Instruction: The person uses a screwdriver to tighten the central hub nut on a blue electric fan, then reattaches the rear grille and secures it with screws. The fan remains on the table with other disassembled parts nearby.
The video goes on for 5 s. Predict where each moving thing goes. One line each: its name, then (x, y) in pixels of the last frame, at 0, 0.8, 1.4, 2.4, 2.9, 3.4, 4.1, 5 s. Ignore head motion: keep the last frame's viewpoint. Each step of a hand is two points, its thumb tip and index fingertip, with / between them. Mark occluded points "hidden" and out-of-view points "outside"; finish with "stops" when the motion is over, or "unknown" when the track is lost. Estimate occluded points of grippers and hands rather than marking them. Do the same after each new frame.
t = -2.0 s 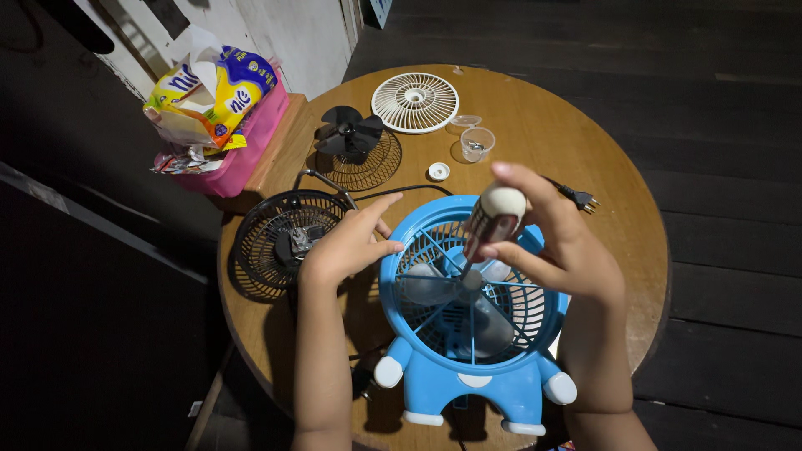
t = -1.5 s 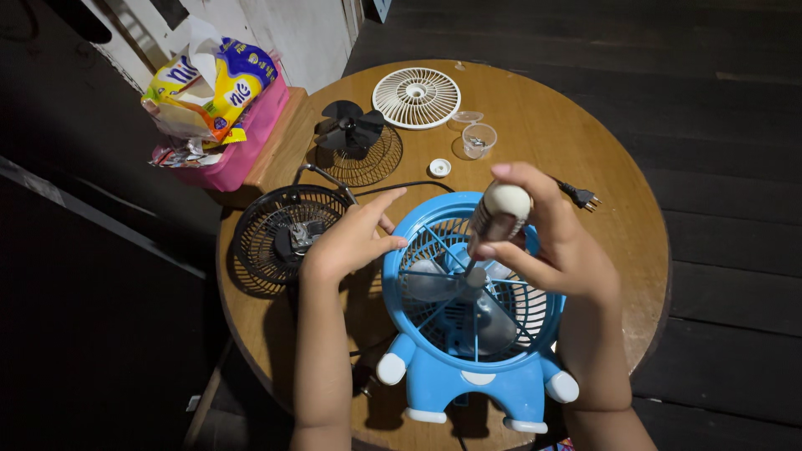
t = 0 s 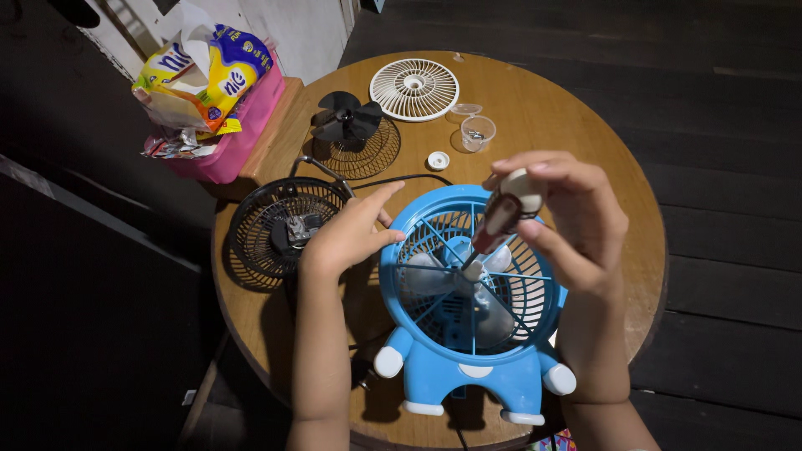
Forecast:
screwdriver with stars-and-stripes handle: (500, 219) (498, 216) (496, 218) (505, 217) (490, 213) (454, 219) (462, 232) (448, 241)
left hand: (401, 239)/(402, 183) (401, 238)/(402, 183) (400, 238)/(402, 183) (402, 237)/(403, 181) (485, 264)/(502, 217) (462, 238)/(457, 182) (478, 260)/(478, 197) (479, 261)/(477, 198)
right hand: (523, 223)/(533, 174) (506, 209)/(521, 161) (508, 232)/(519, 178) (492, 229)/(526, 153) (486, 245)/(502, 193) (529, 200)/(533, 173) (524, 206)/(514, 202) (523, 205)/(514, 201)

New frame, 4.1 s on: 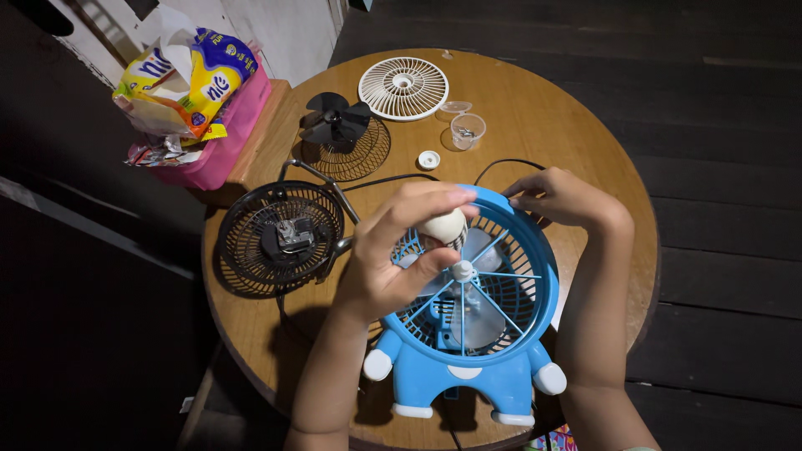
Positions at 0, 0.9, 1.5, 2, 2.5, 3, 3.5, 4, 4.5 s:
screwdriver with stars-and-stripes handle: (445, 234) (432, 242) (428, 236) (427, 227) (424, 234) (412, 248) (411, 241) (410, 235) (402, 226)
blue bear-shaped electric fan: (464, 298) (465, 301) (464, 300) (466, 301) (474, 305) (475, 306) (475, 307) (482, 305) (469, 303)
left hand: (460, 262)/(460, 198) (464, 262)/(460, 199) (439, 258)/(450, 212) (436, 249)/(448, 194) (417, 259)/(430, 200) (416, 273)/(421, 187) (421, 270)/(411, 163) (411, 256)/(410, 164) (404, 233)/(395, 149)

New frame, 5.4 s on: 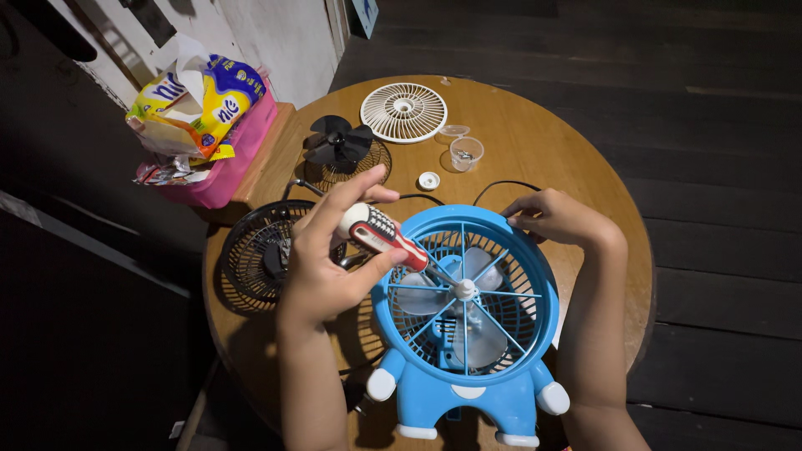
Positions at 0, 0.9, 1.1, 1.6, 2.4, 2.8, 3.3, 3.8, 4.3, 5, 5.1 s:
screwdriver with stars-and-stripes handle: (395, 246) (410, 256) (411, 258) (411, 260) (429, 287) (430, 287) (429, 286) (416, 269) (373, 267) (392, 291) (396, 291)
left hand: (406, 256)/(380, 172) (424, 273)/(418, 194) (424, 276)/(416, 199) (422, 278)/(417, 203) (443, 307)/(447, 250) (445, 305)/(453, 247) (443, 303)/(454, 244) (429, 282)/(431, 219) (390, 268)/(382, 209) (411, 300)/(414, 242) (415, 297)/(419, 240)
right hand: (512, 220)/(503, 216) (510, 223)/(506, 218) (510, 223)/(504, 218) (509, 222)/(504, 220) (508, 223)/(504, 219) (507, 223)/(504, 220) (506, 223)/(506, 221) (508, 227)/(504, 220) (462, 298)/(462, 279) (457, 292)/(452, 285) (454, 291)/(448, 289)

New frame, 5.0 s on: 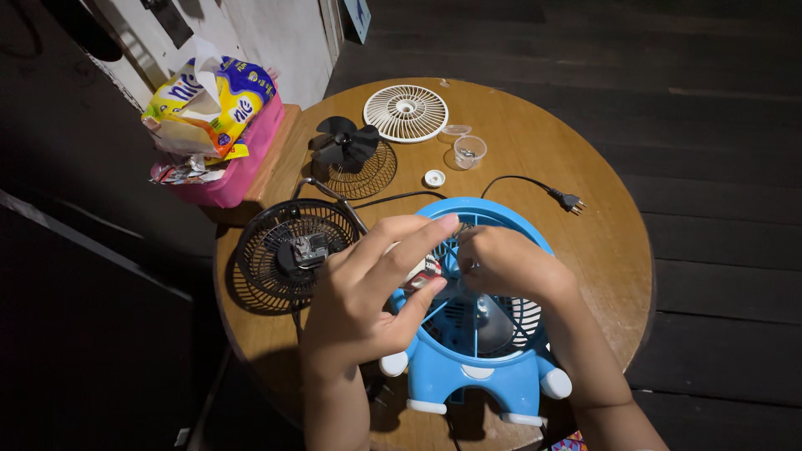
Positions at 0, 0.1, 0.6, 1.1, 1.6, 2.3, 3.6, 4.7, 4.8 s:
screwdriver with stars-and-stripes handle: (424, 269) (427, 269) (458, 269) (457, 271) (447, 280) (551, 200) (502, 184) (510, 216) (509, 213)
left hand: (439, 280)/(447, 220) (442, 277)/(452, 218) (472, 279)/(491, 219) (478, 291)/(503, 238) (477, 294)/(505, 253) (426, 255)/(420, 175) (400, 263)/(393, 193) stops
right hand: (470, 281)/(465, 275) (467, 280)/(461, 279) (518, 252)/(509, 223) (520, 254)/(508, 220) (521, 250)/(507, 215) (524, 214)/(611, 139) (497, 177)/(526, 119) (497, 233)/(530, 159) (499, 232)/(530, 154)

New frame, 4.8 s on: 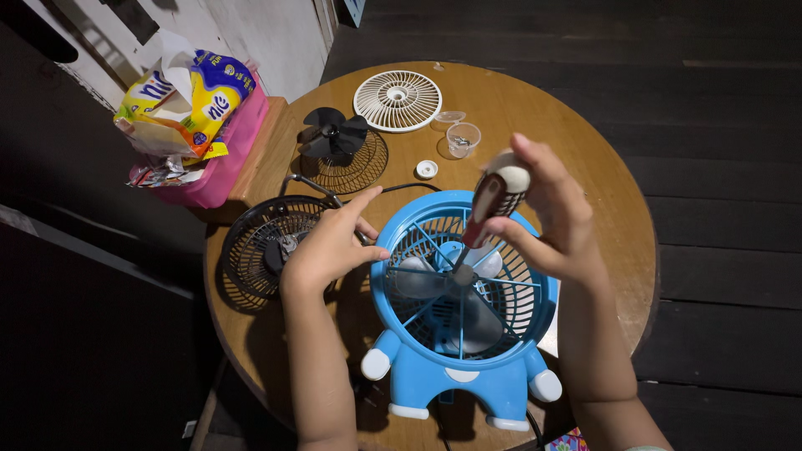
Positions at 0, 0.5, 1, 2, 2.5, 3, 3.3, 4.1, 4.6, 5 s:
screwdriver with stars-and-stripes handle: (491, 208) (500, 219) (503, 200) (491, 218) (491, 211) (498, 211) (495, 204) (504, 201) (524, 174) (513, 174)
left hand: (386, 259)/(379, 186) (386, 258)/(379, 185) (386, 258)/(379, 185) (384, 259)/(377, 186) (383, 259)/(377, 186) (384, 260)/(377, 186) (384, 260)/(377, 187) (384, 259)/(377, 187) (400, 256)/(396, 176) (446, 273)/(471, 198)
right hand: (483, 228)/(511, 142) (528, 219)/(531, 160) (494, 205)/(526, 123) (504, 220)/(522, 160) (515, 214)/(526, 156) (513, 213)/(522, 143) (535, 204)/(530, 143) (497, 198)/(532, 131) (542, 140)/(570, 85) (530, 139)/(549, 93)

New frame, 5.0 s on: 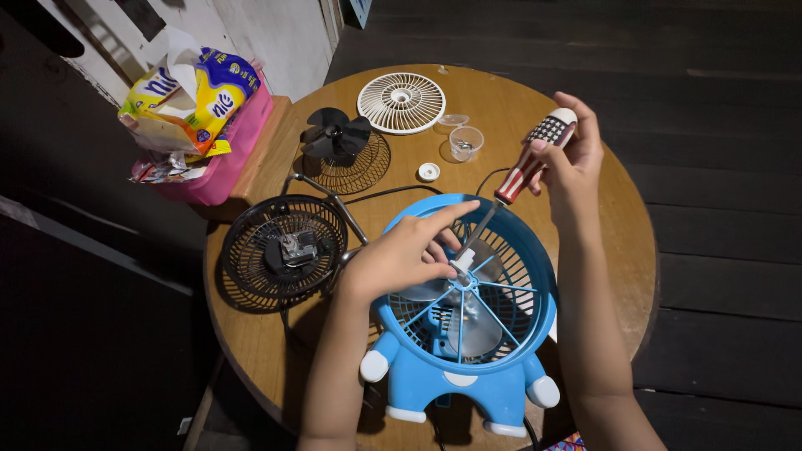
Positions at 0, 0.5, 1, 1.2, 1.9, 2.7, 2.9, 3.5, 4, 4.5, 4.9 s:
screwdriver with stars-and-stripes handle: (519, 177) (517, 176) (523, 156) (520, 158) (518, 153) (514, 147) (514, 146) (517, 145) (647, 207) (503, 239) (496, 243)
white plastic hub knob: (462, 262) (462, 261) (453, 224) (451, 226) (423, 201) (402, 167) (402, 166) (395, 166) (421, 195) (452, 246) (452, 245)
left hand: (450, 274)/(476, 200) (447, 262)/(475, 198) (442, 222)/(439, 164) (435, 221)/(428, 161) (401, 203)/(393, 155) (389, 184)/(384, 146) (392, 182)/(382, 146) (388, 185)/(380, 146) (405, 205)/(402, 161) (434, 248)/(441, 202) (438, 245)/(443, 204)
right hand: (536, 142)/(557, 97) (532, 140)/(550, 101) (565, 124)/(570, 98) (564, 124)/(568, 101) (569, 132)/(575, 102) (570, 129)/(583, 103) (570, 129)/(583, 101) (573, 128)/(585, 103) (695, 160)/(741, 163) (467, 250)/(466, 229) (461, 253)/(459, 238)

